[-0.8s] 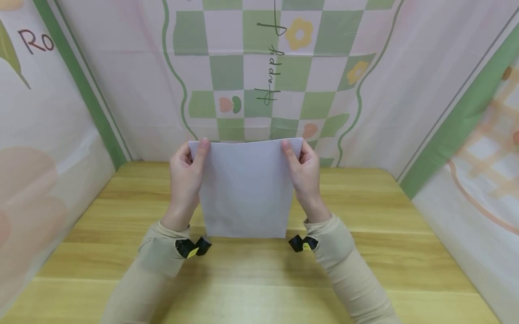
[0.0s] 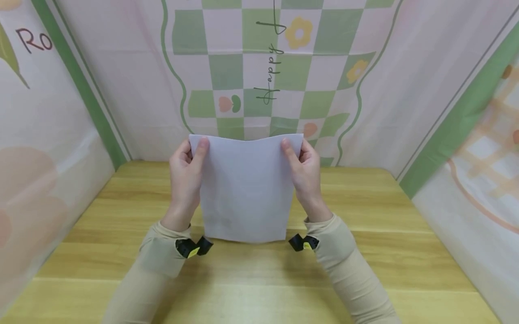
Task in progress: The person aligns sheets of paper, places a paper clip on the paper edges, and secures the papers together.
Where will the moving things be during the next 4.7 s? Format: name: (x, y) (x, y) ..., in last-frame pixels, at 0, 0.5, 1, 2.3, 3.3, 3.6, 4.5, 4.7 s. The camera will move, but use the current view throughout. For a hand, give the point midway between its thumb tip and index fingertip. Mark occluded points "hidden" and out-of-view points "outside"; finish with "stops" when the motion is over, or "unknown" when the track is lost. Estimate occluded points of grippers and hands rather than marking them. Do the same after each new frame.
left hand: (218, 143) (215, 151) (209, 150) (205, 147) stops
right hand: (294, 143) (295, 150) (299, 155) (305, 159) (314, 169) (315, 172) (321, 180) (322, 183)

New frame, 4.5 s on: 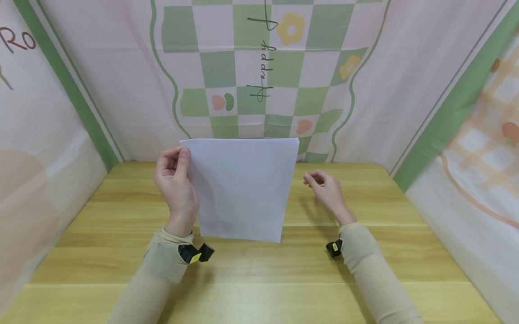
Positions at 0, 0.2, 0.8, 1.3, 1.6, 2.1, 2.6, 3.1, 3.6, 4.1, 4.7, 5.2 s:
right hand: (315, 177) (317, 180) (321, 187) (325, 190) (327, 194) stops

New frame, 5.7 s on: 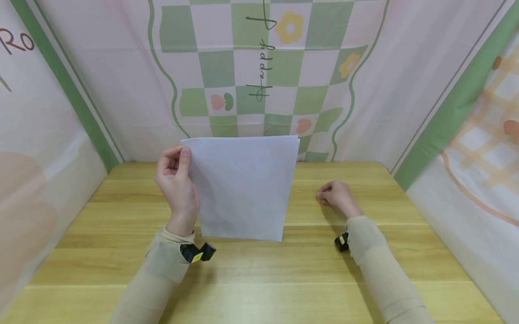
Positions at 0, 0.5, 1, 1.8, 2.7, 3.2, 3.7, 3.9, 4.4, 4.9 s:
small pink paper clip: (317, 196) (318, 193) (319, 189) (318, 184) (318, 183) (318, 181) (318, 178) (316, 176) (308, 172) (298, 170)
right hand: (329, 195) (330, 191) (330, 189) (329, 181) (329, 177) (330, 176) (329, 173) (327, 172) (320, 167) (310, 166)

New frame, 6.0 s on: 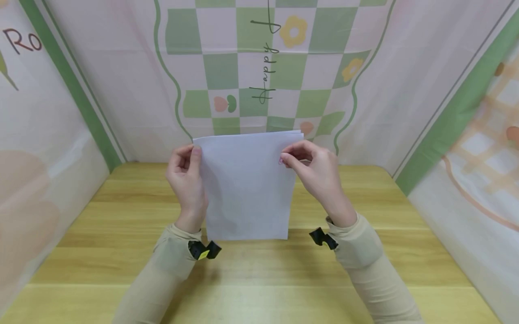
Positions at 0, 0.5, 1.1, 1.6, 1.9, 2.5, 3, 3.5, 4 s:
stack of white paper sheets: (248, 185) (253, 187) (257, 187) stops
small pink paper clip: (281, 160) (274, 155) (267, 149) (261, 143) (257, 140) (251, 136) (246, 133) (240, 132) (235, 132)
left hand: (208, 146) (215, 146) (220, 146) (222, 147) (223, 147) stops
right hand: (293, 155) (285, 149) (279, 143) (273, 138) (270, 134) (263, 129) (258, 126) (251, 125) (247, 126)

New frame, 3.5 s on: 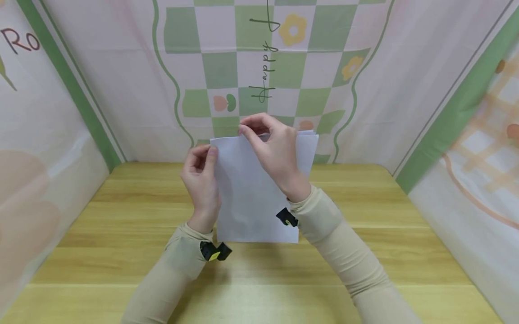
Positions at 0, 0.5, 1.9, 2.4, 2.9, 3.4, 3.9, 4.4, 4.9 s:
small pink paper clip: (239, 131) (234, 131) (228, 132) (228, 132) (229, 133) stops
right hand: (250, 125) (246, 125) (240, 127) stops

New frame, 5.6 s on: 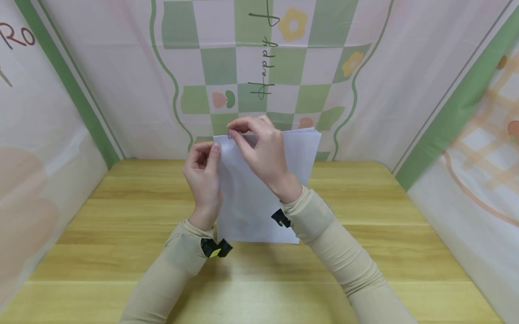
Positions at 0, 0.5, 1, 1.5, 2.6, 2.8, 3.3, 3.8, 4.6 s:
right hand: (240, 129) (240, 130) (241, 130) (242, 131) (243, 134) (243, 134) (242, 135) (243, 135) (257, 133)

